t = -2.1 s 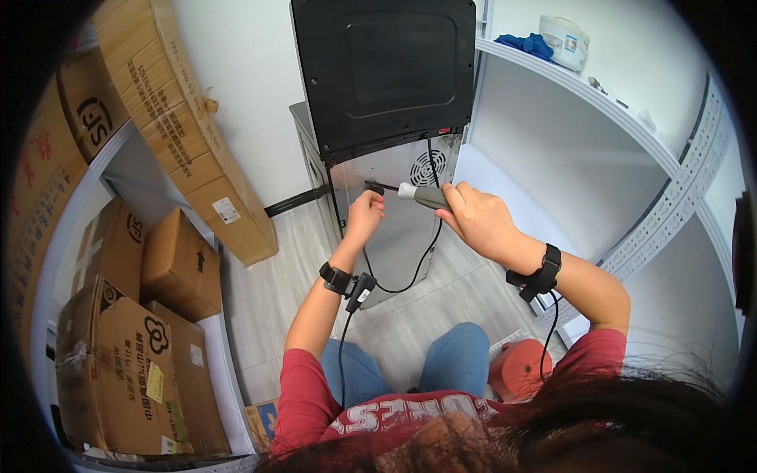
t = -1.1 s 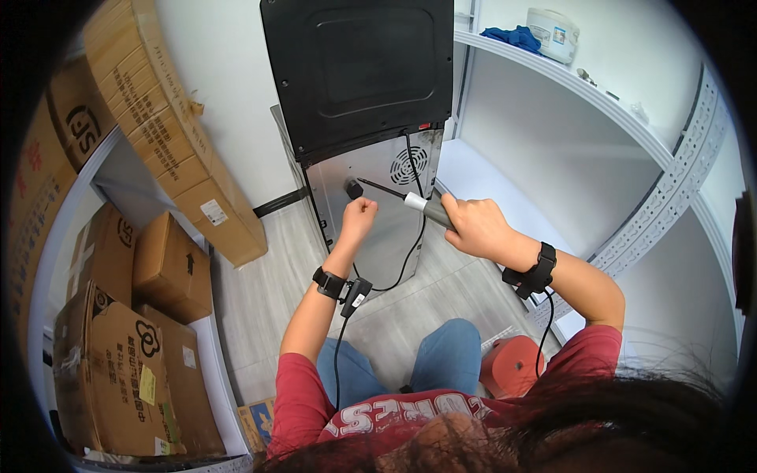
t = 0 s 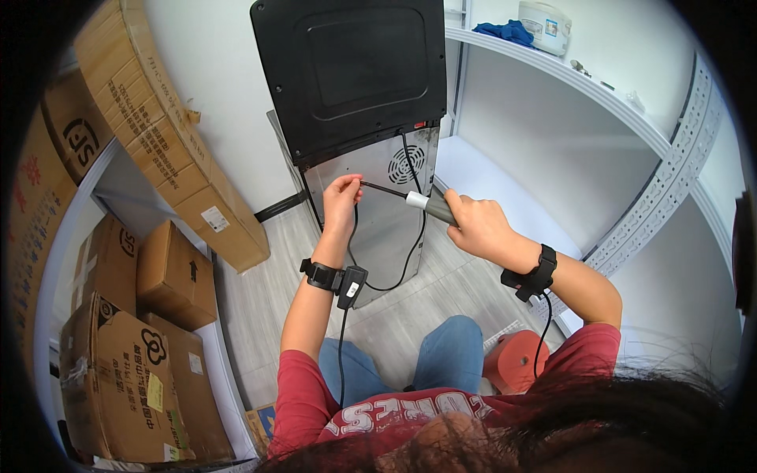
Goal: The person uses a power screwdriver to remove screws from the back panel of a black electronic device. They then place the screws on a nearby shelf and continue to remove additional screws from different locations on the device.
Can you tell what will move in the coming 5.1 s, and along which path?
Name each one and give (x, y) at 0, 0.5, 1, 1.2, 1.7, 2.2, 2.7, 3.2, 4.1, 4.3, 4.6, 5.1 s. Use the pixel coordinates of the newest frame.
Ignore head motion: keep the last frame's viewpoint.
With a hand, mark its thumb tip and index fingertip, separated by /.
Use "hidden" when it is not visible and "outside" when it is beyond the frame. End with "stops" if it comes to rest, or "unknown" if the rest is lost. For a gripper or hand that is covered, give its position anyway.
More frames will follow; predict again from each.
gray and white screwdriver: (428, 205) (432, 203) (455, 165) (450, 156) (505, 148) (497, 138) (508, 145) (491, 139) (473, 129) (473, 126) (481, 125) (481, 122)
left hand: (356, 178)/(361, 175) (368, 174)/(371, 173) (375, 166)/(372, 131) (370, 177)/(373, 134) (415, 160)/(420, 146) (425, 157)/(429, 156) (438, 144)/(434, 117) (419, 148)/(419, 115) (456, 132)/(458, 109) (458, 132)/(459, 109) (466, 133)/(469, 112) (469, 129)/(472, 109)
right hand: (456, 223)/(456, 205) (449, 222)/(450, 202) (474, 189)/(474, 167) (472, 180)/(469, 154) (517, 169)/(521, 152) (509, 160)/(513, 142) (520, 165)/(521, 146) (504, 158)/(504, 140) (482, 140)/(488, 123) (490, 142)/(491, 127) (491, 140)/(498, 125) (497, 138)/(500, 122)

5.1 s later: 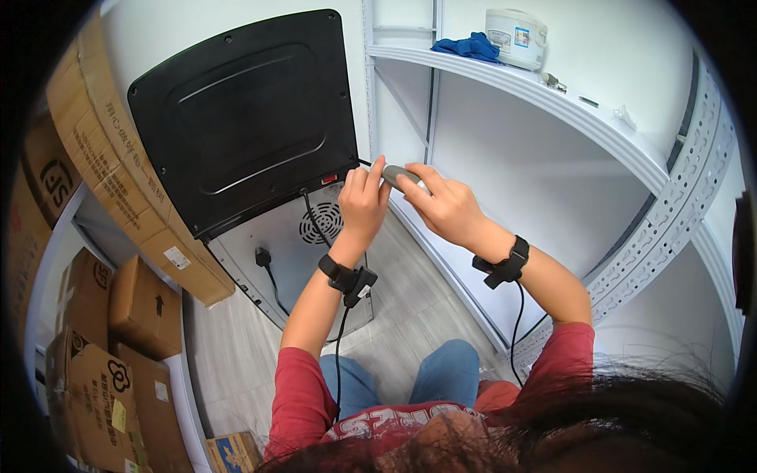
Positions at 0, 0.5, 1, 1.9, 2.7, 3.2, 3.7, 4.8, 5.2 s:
gray and white screwdriver: (392, 174) (382, 157) (383, 153) (364, 160) (369, 181) (376, 193) (382, 190) (393, 167) (403, 170)
left hand: (386, 181)/(383, 157) (385, 167)/(379, 146) (385, 167)/(380, 144) (365, 168)/(364, 145) (363, 188)/(367, 168) (374, 201)/(375, 177) (372, 195)/(376, 170) (340, 180)/(348, 158) (341, 179)/(347, 156)
right hand: (408, 195)/(406, 175) (400, 171)/(393, 149) (394, 162)/(393, 140) (380, 174)/(375, 145) (384, 205)/(385, 181) (387, 226)/(402, 196) (396, 214)/(397, 187) (398, 177)/(425, 167) (412, 182)/(431, 168)

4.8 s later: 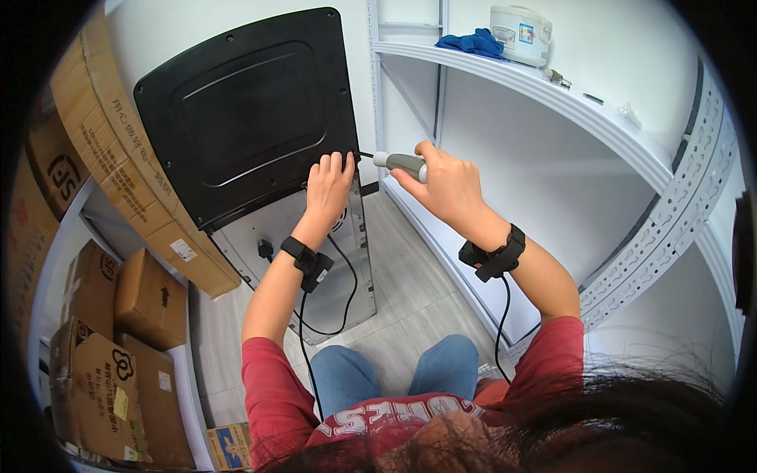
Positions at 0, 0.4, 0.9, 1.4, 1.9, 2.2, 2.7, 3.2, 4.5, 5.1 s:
gray and white screwdriver: (392, 161) (400, 164) (406, 171) (397, 163) (402, 188) (403, 163) (378, 166) (383, 177) (387, 181) (401, 188)
left hand: (342, 174)/(350, 152) (344, 173)/(350, 151) (337, 181)/(351, 152) (332, 182)/(348, 154) stops
right hand: (395, 170)/(423, 161) (409, 176)/(429, 162) (414, 184)/(434, 170) (411, 186)/(423, 159) (418, 209)/(422, 187) (395, 182)/(406, 162) (364, 166)/(369, 147) (367, 168)/(373, 152) (367, 171)/(377, 154) (385, 183)/(395, 168)

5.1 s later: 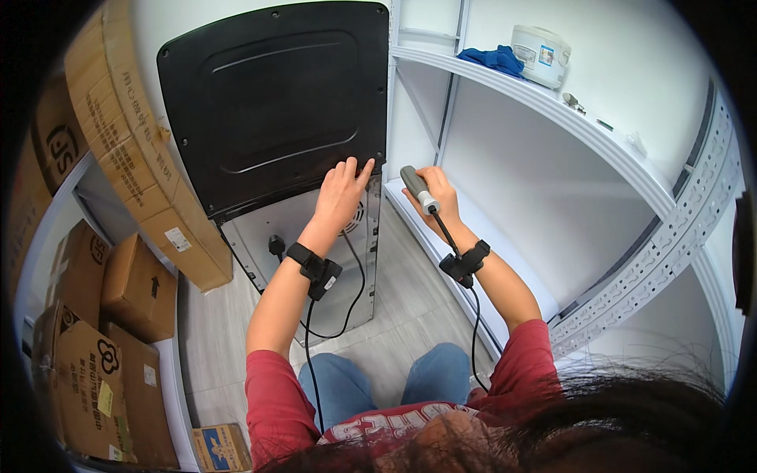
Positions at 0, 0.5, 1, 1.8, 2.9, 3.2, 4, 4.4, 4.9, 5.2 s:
gray and white screwdriver: (422, 195) (428, 204) (414, 202) (441, 194) (436, 189) (434, 186) (432, 181) (419, 161) (419, 166) (429, 155)
left hand: (350, 186)/(371, 159) (350, 185)/(369, 161) (353, 183)/(369, 160) (355, 185)/(373, 159) (356, 184)/(374, 159) (355, 184)/(373, 158) (357, 181)/(374, 157) (391, 175)/(383, 151) (412, 175)/(411, 152) (424, 166)/(416, 148)
right hand: (407, 189)/(418, 174) (413, 198)/(424, 183) (413, 213)/(422, 194) (447, 214)/(453, 195) (442, 206)/(446, 189) (440, 203)/(447, 186) (442, 200)/(450, 176) (420, 170)/(443, 161) (429, 182)/(431, 168) (440, 168)/(454, 145)

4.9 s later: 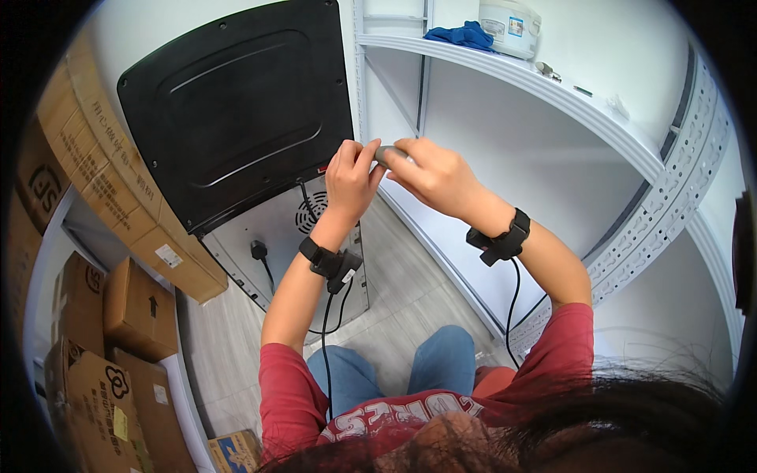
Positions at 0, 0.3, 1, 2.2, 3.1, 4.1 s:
gray and white screwdriver: (384, 154) (393, 141) (396, 158) (401, 169) (401, 159) (418, 171)
left hand: (381, 163)/(376, 140) (391, 152)/(380, 135) (393, 163)/(389, 141) (392, 174)/(391, 147) (331, 162)/(338, 146) (323, 179)/(338, 152)
right hand: (395, 169)/(395, 154) (406, 153)/(416, 127) (400, 174)/(410, 156) (409, 187)/(423, 168) (417, 175)/(438, 167) (434, 186)/(452, 174)

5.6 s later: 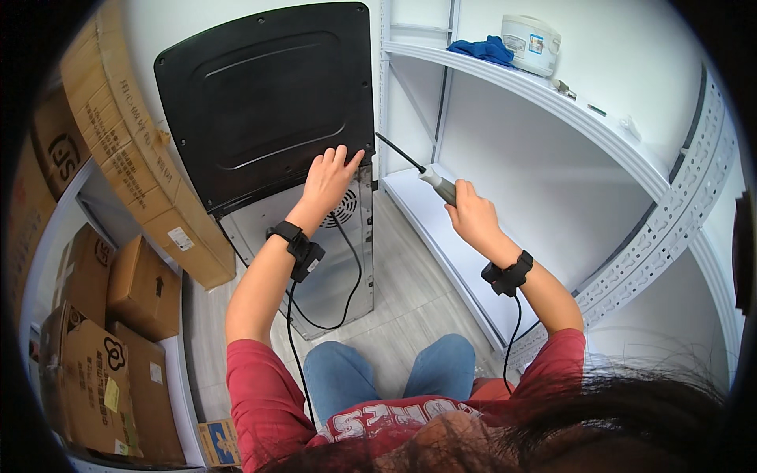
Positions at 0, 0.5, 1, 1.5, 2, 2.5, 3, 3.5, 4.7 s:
gray and white screwdriver: (438, 183) (430, 186) (400, 166) (387, 164) (413, 184) (407, 204) (409, 205) (416, 213) (421, 222)
left hand: (339, 173)/(361, 150) (337, 175)/(361, 150) (339, 175)/(361, 151) (344, 174)/(362, 151) (344, 177)/(361, 152) (351, 197)/(356, 190) (342, 190)/(336, 190) (329, 186)/(333, 170) (337, 202)/(353, 192)
right hand: (448, 206)/(459, 193) (428, 208)/(439, 188) (383, 164)/(390, 147) (375, 160)/(382, 144) (401, 180)/(406, 164) (399, 216)/(404, 200) (411, 223)/(420, 210) (420, 228)/(427, 213) (426, 237)/(429, 220)

